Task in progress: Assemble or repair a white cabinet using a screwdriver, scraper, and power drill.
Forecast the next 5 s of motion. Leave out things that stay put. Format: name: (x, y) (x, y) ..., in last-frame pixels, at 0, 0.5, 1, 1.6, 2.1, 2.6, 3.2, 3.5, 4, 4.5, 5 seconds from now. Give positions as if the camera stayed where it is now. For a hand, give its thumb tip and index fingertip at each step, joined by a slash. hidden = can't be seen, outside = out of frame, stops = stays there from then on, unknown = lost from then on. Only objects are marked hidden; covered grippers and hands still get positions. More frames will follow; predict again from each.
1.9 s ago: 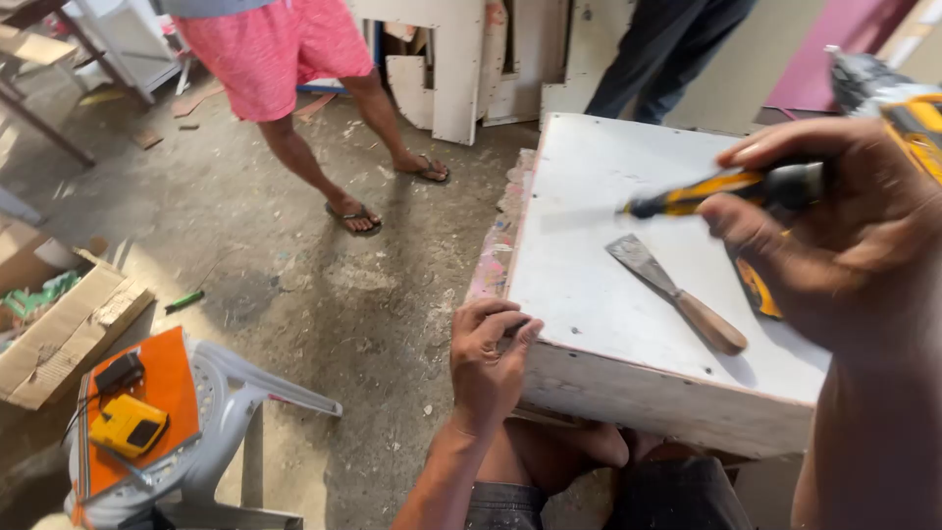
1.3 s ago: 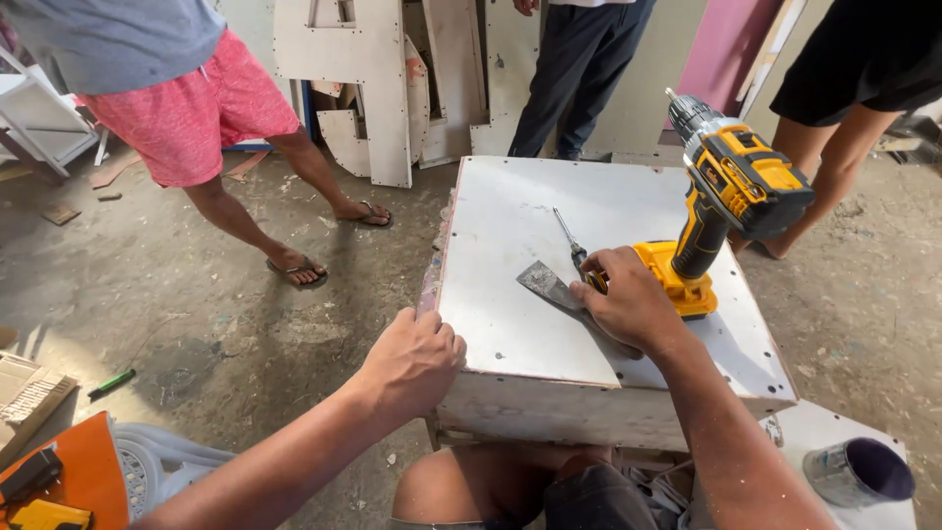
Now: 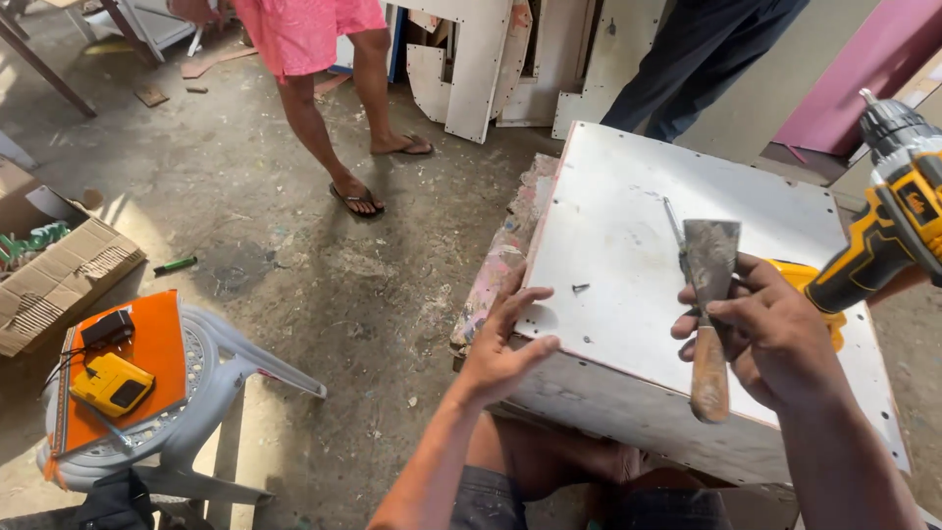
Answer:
wooden-handled metal scraper: (709, 317) (610, 375) (610, 357) (581, 384) (598, 355) (622, 302) (603, 362) (600, 377) (606, 328) (598, 380) (603, 376)
left hand: (555, 340)/(550, 294) (556, 357)/(542, 293) (551, 351)/(528, 278) (543, 351)/(525, 282) (541, 344)/(524, 290) (528, 341)/(526, 287) (548, 355)/(529, 285) (550, 352)/(531, 286) (553, 362)/(535, 302) (549, 354)/(527, 287) (547, 349)/(528, 283)
right hand: (713, 309)/(709, 264) (543, 326)/(568, 347) (540, 319)/(556, 332) (541, 324)/(553, 362) (627, 354)/(570, 331) (586, 336)/(572, 334) (544, 330)/(563, 350) (543, 331)/(560, 355) (536, 320)/(552, 322) (537, 327)/(544, 353) (550, 330)/(560, 349)

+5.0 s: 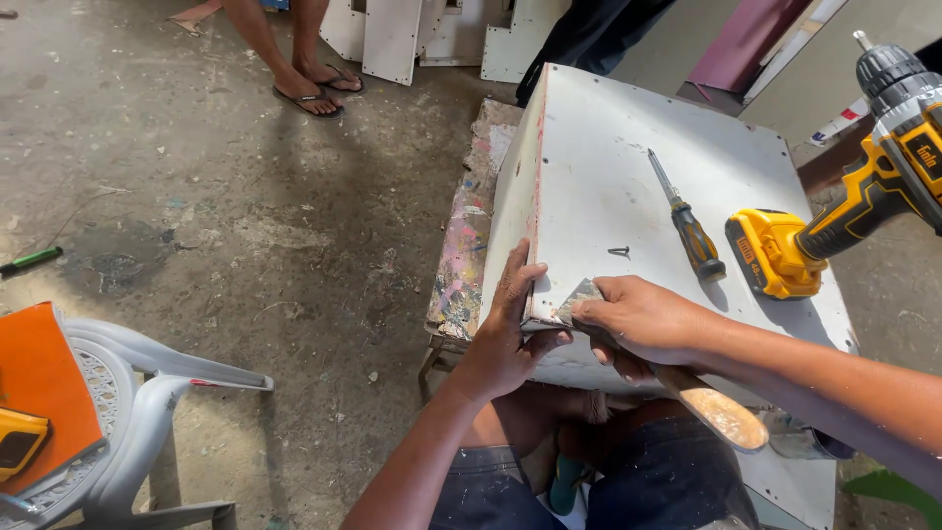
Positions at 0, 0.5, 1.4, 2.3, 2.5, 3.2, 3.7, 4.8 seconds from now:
wooden-handled metal scraper: (659, 365) (660, 354) (679, 353) (660, 274) (670, 304) (655, 363) (651, 356) (588, 244)
left hand: (572, 333)/(545, 264) (565, 334)/(539, 266) (523, 279)/(547, 253) (554, 330)/(530, 265) (566, 333)/(538, 259) (567, 323)/(542, 244) (574, 329)/(536, 250) (534, 291)/(540, 270)
right hand: (576, 314)/(587, 332) (565, 303)/(568, 324) (594, 300)/(608, 317) (574, 314)/(588, 321) (579, 322)/(582, 315) (577, 309)/(596, 328) (559, 306)/(576, 325) (612, 180)/(631, 175)

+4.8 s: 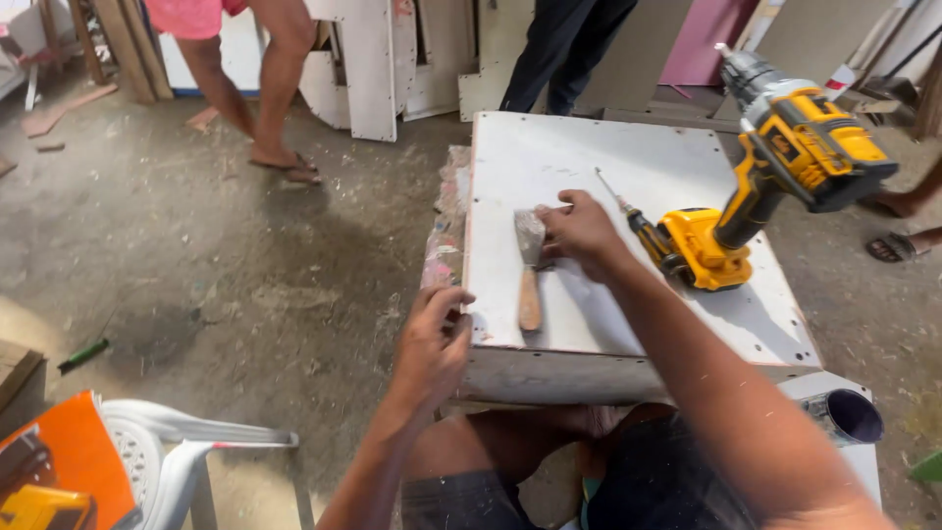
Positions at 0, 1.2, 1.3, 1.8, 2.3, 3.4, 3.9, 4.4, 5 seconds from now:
black and yellow screwdriver: (637, 222) (637, 222) (637, 222) (637, 222) (622, 216) (658, 239) hidden hidden hidden
wooden-handled metal scraper: (530, 268) (583, 255) stops
yellow and black cordless drill: (758, 184) (922, 173) outside outside outside (807, 344) (732, 295) (646, 239) (629, 254)
small black screw: hidden hidden hidden hidden hidden (592, 299) (527, 329) (494, 345) (475, 373)
left hand: (468, 321)/(471, 301) (548, 291)/(536, 297) (561, 260)/(544, 275) (745, 222)/(733, 234) (686, 214)/(673, 209) (585, 297)/(599, 248) (522, 330)/(550, 294) (488, 344)/(513, 307) (491, 284)/(472, 196)
right hand: (534, 208)/(559, 199) (887, 167)/(922, 170) outside outside outside (798, 354)/(785, 330) unknown

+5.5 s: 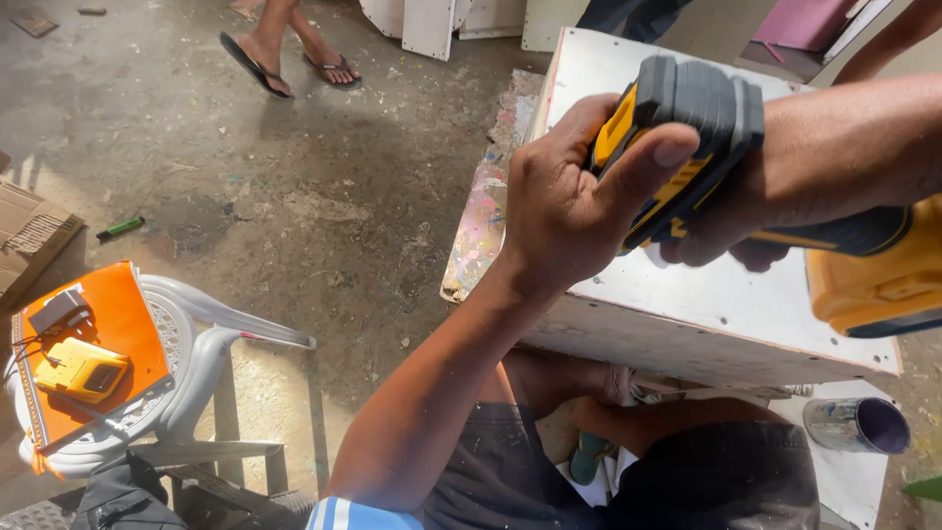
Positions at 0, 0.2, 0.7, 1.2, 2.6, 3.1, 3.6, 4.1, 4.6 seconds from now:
yellow and black cordless drill: (758, 199) (742, 196) (728, 200) (723, 204) (652, 180) (648, 181) (724, 200) (751, 198) (749, 204)
left hand: (674, 141)/(653, 125) (659, 143)/(640, 138) (647, 162)/(620, 168) (649, 170)/(622, 163) (610, 162)/(611, 145) (611, 166)/(601, 152) (649, 176)/(632, 153) (651, 186)/(619, 152) (645, 187)/(612, 143)
right hand: (684, 263)/(699, 267) (705, 250)/(667, 253) (701, 254)/(661, 251) (697, 258)/(652, 253) unknown

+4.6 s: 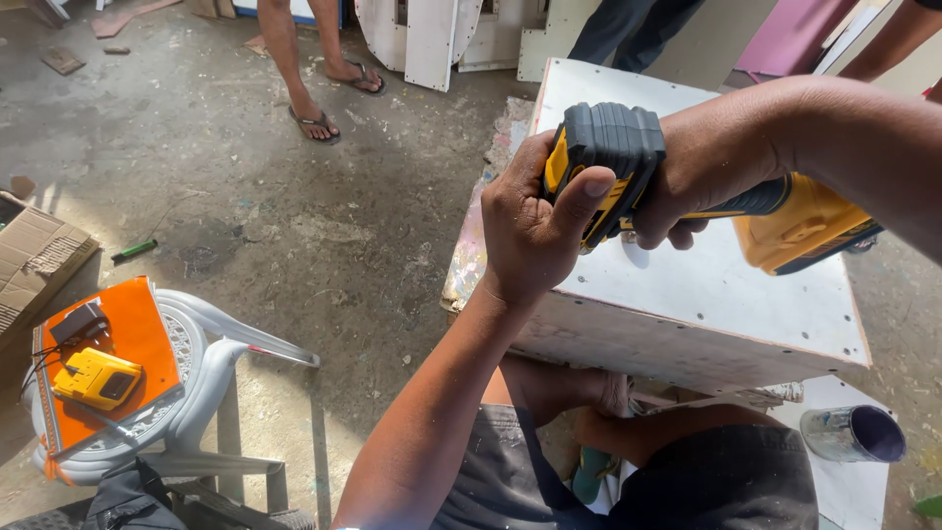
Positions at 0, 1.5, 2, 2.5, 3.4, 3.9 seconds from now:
yellow and black cordless drill: (692, 191) hidden (915, 251) outside outside outside
left hand: (602, 174)/(581, 145) (529, 273)/(508, 230) (554, 246)/(539, 208) outside (883, 270)/(867, 206) (872, 218)/(863, 245)

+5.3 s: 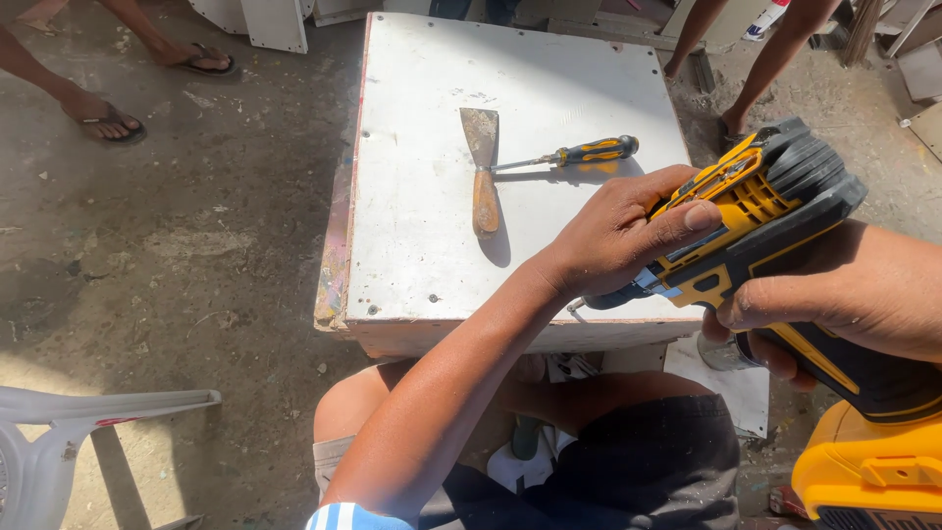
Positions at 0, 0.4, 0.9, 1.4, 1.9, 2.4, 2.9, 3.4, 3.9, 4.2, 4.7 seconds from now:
wooden-handled metal scraper: (483, 171) (483, 171) (483, 171) (483, 171) (483, 171) (483, 171) (483, 171) (483, 171) (483, 171) (490, 173) (539, 171)
yellow and black cordless drill: (795, 294) (801, 295) (809, 294) (825, 303) (857, 288) (913, 250) (792, 151) (760, 109) (747, 119) (763, 119) (763, 119)
left hand: (711, 210)/(704, 224) (711, 205)/(701, 224) (720, 200)/(717, 216) (737, 206)/(726, 216) (605, 212)/(612, 206) (584, 304)/(564, 312) (569, 300)/(558, 299) (578, 308)/(551, 309) (570, 226)/(542, 246) (565, 220)/(558, 203) (582, 209)/(559, 186)
right hand: (725, 311)/(719, 339) (728, 311)/(715, 326) (735, 309)/(718, 328) (744, 309)/(717, 319) (785, 302)/(774, 322) (883, 233)/(825, 215) (772, 172)/(791, 165) (695, 109)/(702, 95) (674, 135)/(698, 115) (694, 176)/(742, 117) (798, 231)/(762, 183)

